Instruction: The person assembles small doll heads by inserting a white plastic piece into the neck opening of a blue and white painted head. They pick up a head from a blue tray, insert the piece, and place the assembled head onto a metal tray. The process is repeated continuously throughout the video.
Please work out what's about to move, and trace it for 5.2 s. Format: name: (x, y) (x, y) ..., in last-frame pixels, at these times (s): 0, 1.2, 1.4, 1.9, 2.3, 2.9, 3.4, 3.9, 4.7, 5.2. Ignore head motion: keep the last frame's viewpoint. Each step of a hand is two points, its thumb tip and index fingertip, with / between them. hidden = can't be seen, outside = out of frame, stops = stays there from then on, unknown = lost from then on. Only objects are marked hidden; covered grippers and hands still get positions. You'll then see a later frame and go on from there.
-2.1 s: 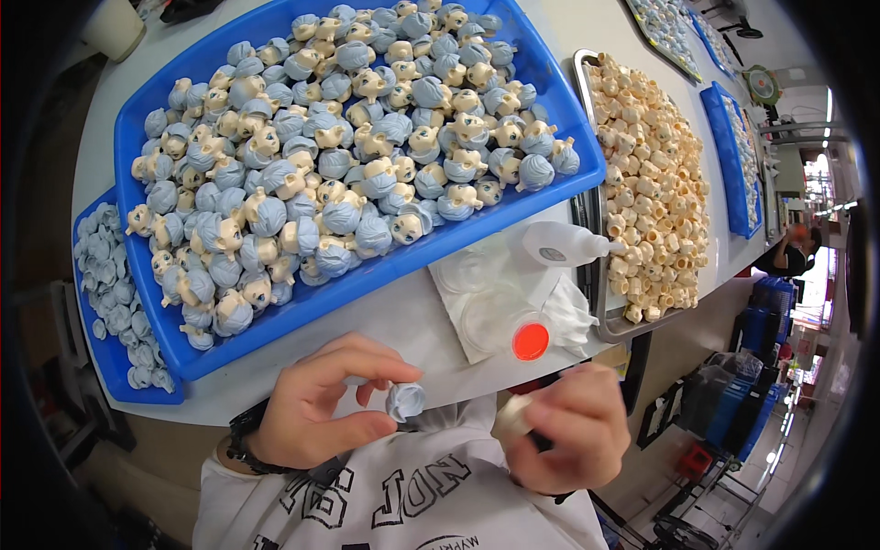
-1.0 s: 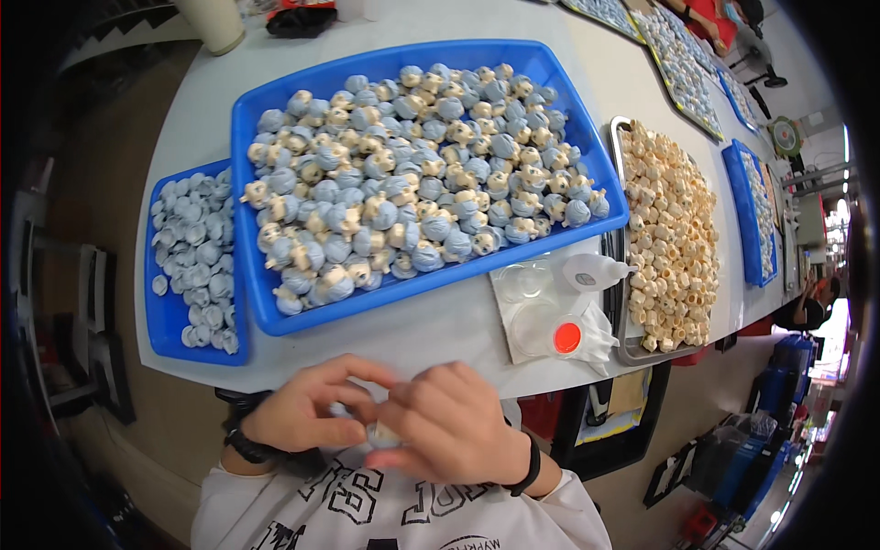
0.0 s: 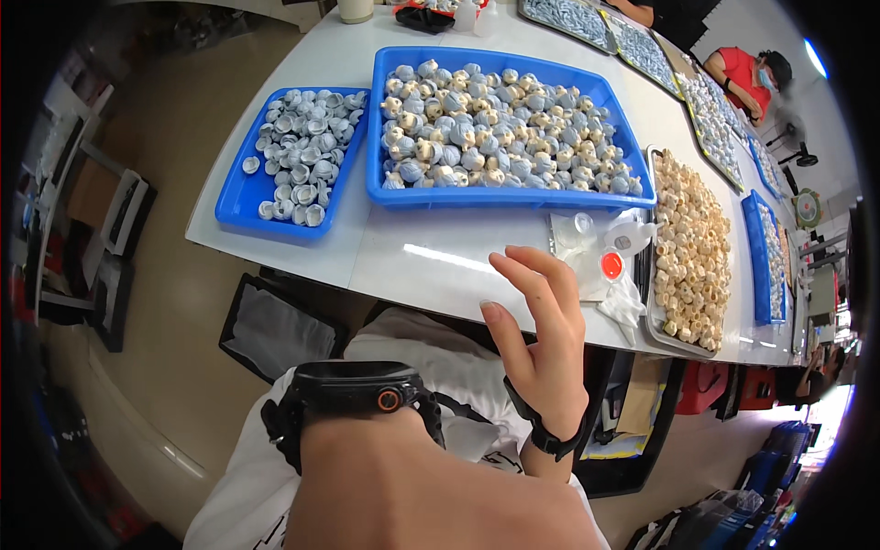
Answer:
light blue doll hair piece: hidden (450, 288) (465, 293) (491, 313) (524, 299) (570, 335) (556, 321) (540, 306) (550, 290) (547, 288)
cream doll head: hidden hidden hidden (687, 331) (687, 331) (677, 330) (546, 319) (562, 302) (615, 274) (613, 279)
left hand: outside (426, 284)/(474, 244) (456, 290)/(485, 260) (490, 315)/(490, 291) (531, 306)/(513, 276) (556, 333)/(576, 322) (531, 336)/(542, 334) (555, 323)/(558, 324) (537, 294)/(555, 278) (533, 301)/(556, 275)
right hand: (490, 307)/(502, 263) outside unknown

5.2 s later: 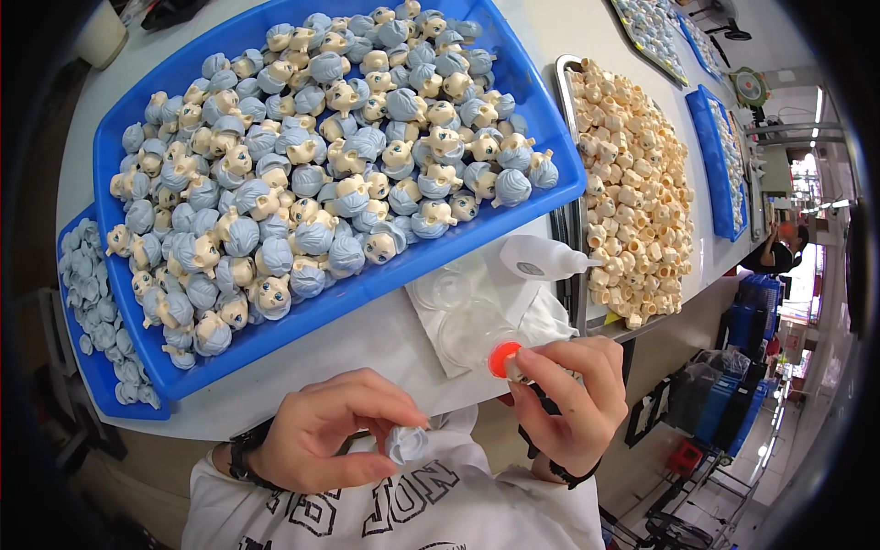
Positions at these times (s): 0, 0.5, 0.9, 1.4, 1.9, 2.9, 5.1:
light blue doll hair piece: (407, 444) (406, 433) (416, 438) (421, 478) (332, 477) hidden hidden
cream doll head: (516, 367) (525, 376) (463, 459) (430, 480) (337, 469) hidden hidden
left hand: (392, 469)/(416, 416) (391, 462)/(406, 405) (399, 465)/(418, 412) (411, 498)/(432, 400) (318, 498)/(337, 389) (152, 386)/(113, 360) (229, 492)/(289, 505)
right hand: (523, 382)/(528, 356) (523, 388)/(537, 372) (463, 453)/(477, 450) (392, 485)/(420, 448) (428, 511)/(440, 458) (460, 397)/(445, 387) unknown

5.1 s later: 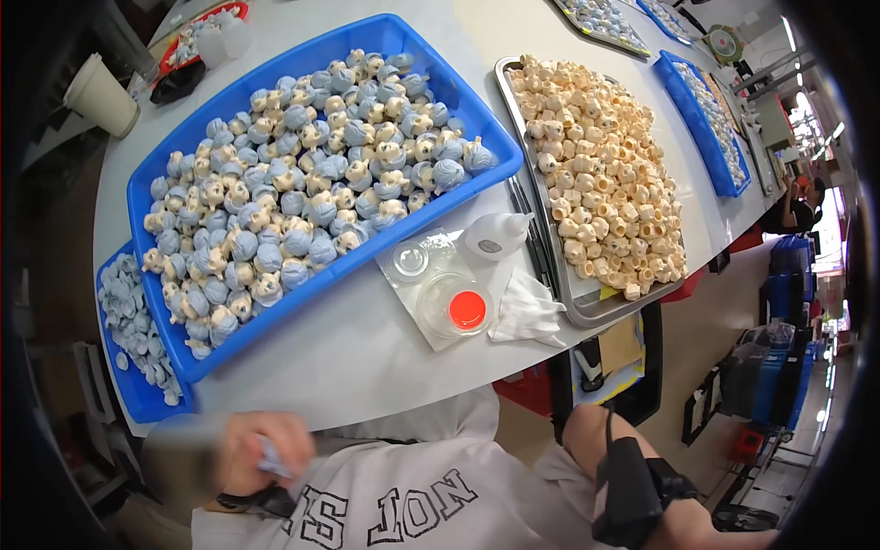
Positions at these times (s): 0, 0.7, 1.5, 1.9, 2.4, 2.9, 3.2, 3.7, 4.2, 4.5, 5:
light blue doll hair piece: (271, 458) (285, 400) (337, 400) (366, 403) (376, 418) (384, 432) (371, 415) (337, 371) (355, 390) (361, 393) (371, 388)
cream doll head: hidden hidden (631, 316) (425, 430) (388, 427) (399, 432) (469, 403) (490, 325) (491, 324) (499, 331) (388, 393)
light blue doll hair piece: hidden hidden hidden (339, 397) (349, 403) (355, 414) (347, 404) (322, 362) (332, 375) stops
light blue doll hair piece: hidden hidden (302, 392) (311, 402) (322, 407) (324, 417) (317, 406) (296, 375) (304, 382) stops
left hand: (220, 448)/(283, 481) (255, 401)/(316, 397) (326, 417)/(366, 396) (367, 427)/(374, 380) (376, 436)/(382, 404) (377, 464)/(382, 407) (355, 431)/(372, 390) (306, 359)/(345, 367) (330, 395)/(360, 372) (340, 403)/(368, 373) (357, 405)/(371, 368)

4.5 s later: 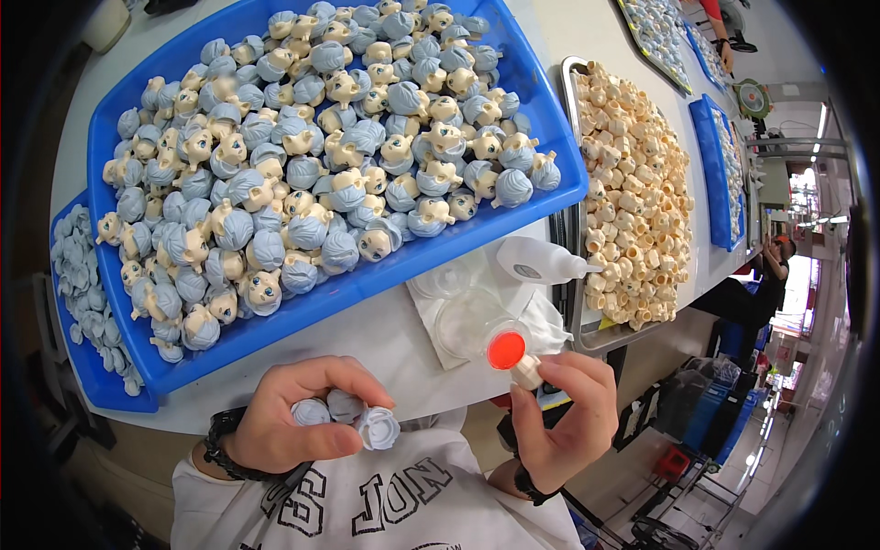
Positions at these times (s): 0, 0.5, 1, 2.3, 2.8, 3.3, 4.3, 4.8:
light blue doll hair piece: (378, 428) (388, 423) (387, 434) (403, 455) (377, 496) hidden hidden hidden
cream doll head: (527, 371) (410, 433) (399, 424) (419, 456) (384, 494) hidden hidden hidden
light blue doll hair piece: (345, 404) (344, 400) (350, 413) (363, 435) (349, 467) (346, 417) (365, 448) (375, 405)
cream doll head: hidden hidden hidden hidden hidden hidden (397, 460) (521, 368)
light blue doll hair piece: (311, 412) (311, 412) (320, 414) (334, 443) (322, 466) (311, 423) (337, 451) (317, 418)
left hand: (358, 443)/(381, 401) (374, 441)/(387, 397) (378, 425)/(376, 382) (397, 479)/(402, 440) (359, 508)/(367, 476) (337, 444)/(369, 384) (388, 473)/(397, 463) (359, 425)/(397, 378)
right hand: (515, 388)/(549, 366) (408, 442)/(420, 423) (367, 453)/(392, 395) (401, 465)/(417, 434) (389, 514)/(397, 467) (591, 315)/(607, 298) (390, 465)/(401, 448) (507, 385)/(541, 353)

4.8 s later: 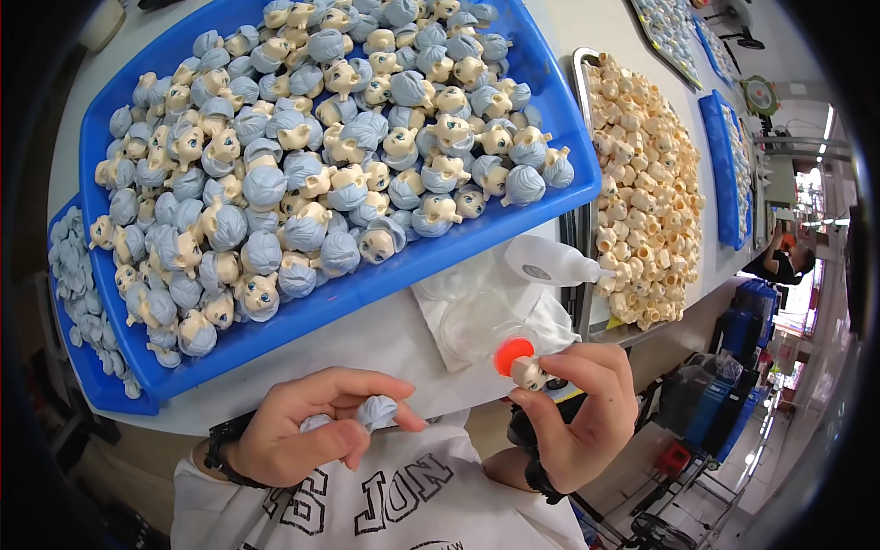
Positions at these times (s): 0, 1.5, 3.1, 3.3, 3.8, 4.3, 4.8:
light blue doll hair piece: (377, 411) (385, 458) hidden hidden hidden hidden hidden
cream doll head: (528, 373) (403, 463) hidden hidden hidden hidden hidden
light blue doll hair piece: (318, 425) (323, 434) (317, 418) (341, 430) (364, 439) (382, 452) (367, 460)
cream doll head: hidden hidden hidden hidden (603, 306) (540, 378) (410, 486)
bunch of light blue doll hair pieces: hidden hidden hidden hidden hidden (347, 437) (327, 456)
left hand: (361, 432)/(400, 382) (379, 472)/(393, 378) (273, 424)/(329, 389) (337, 453)/(364, 421) (370, 467)/(401, 447) (395, 488)/(396, 428) (377, 494)/(395, 461)
right hand: (513, 389)/(549, 359) (398, 475)/(416, 435) (602, 308)/(608, 287) (599, 303)/(606, 284) (596, 318)/(612, 303) (547, 431)/(566, 412) (414, 477)/(410, 490)

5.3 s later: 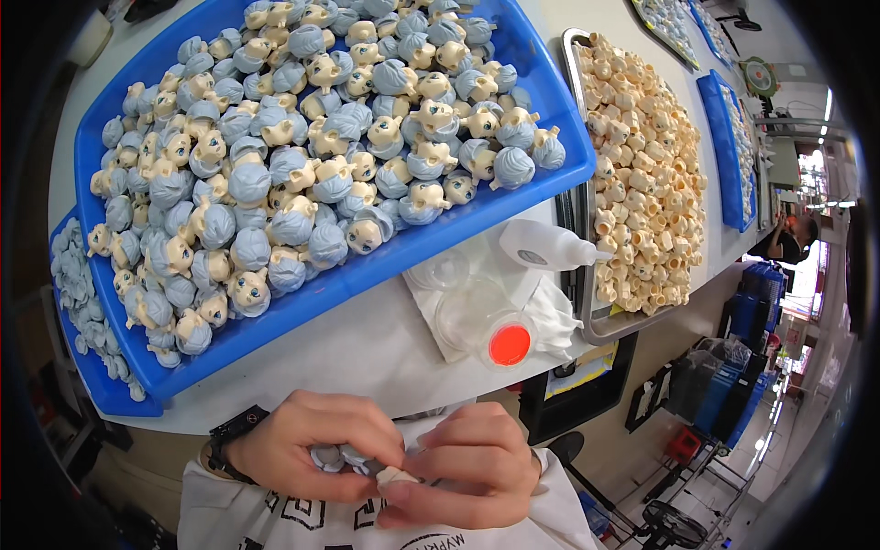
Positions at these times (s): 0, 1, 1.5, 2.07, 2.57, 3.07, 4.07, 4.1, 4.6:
light blue doll hair piece: (366, 461) (382, 443) (386, 438) (386, 439) (377, 443) (390, 434) (396, 478) (394, 477) (378, 512)
cream doll head: (397, 483) (531, 368) (523, 355) (534, 364) (401, 450) (404, 431) (414, 484) (412, 483) (366, 498)
bunch of light blue doll hair pieces: (327, 456) (335, 427) (341, 431) (337, 427) (330, 423) (336, 409) (349, 454) (347, 455) hidden
left hand: (375, 486)/(398, 462) (383, 473)/(392, 418) (384, 469)/(402, 425) (388, 475)/(393, 423) (385, 473)/(389, 418) (383, 464)/(384, 399) (388, 506)/(408, 464) (388, 506)/(405, 466) (344, 512)/(383, 484)
right hand: (378, 486)/(388, 486) (531, 380)/(544, 362) (526, 369)/(529, 344) (526, 377)/(548, 374) (423, 454)/(412, 443) (393, 454)/(398, 412) (381, 498)/(392, 438) (381, 497)/(392, 439) (457, 539)/(431, 461)

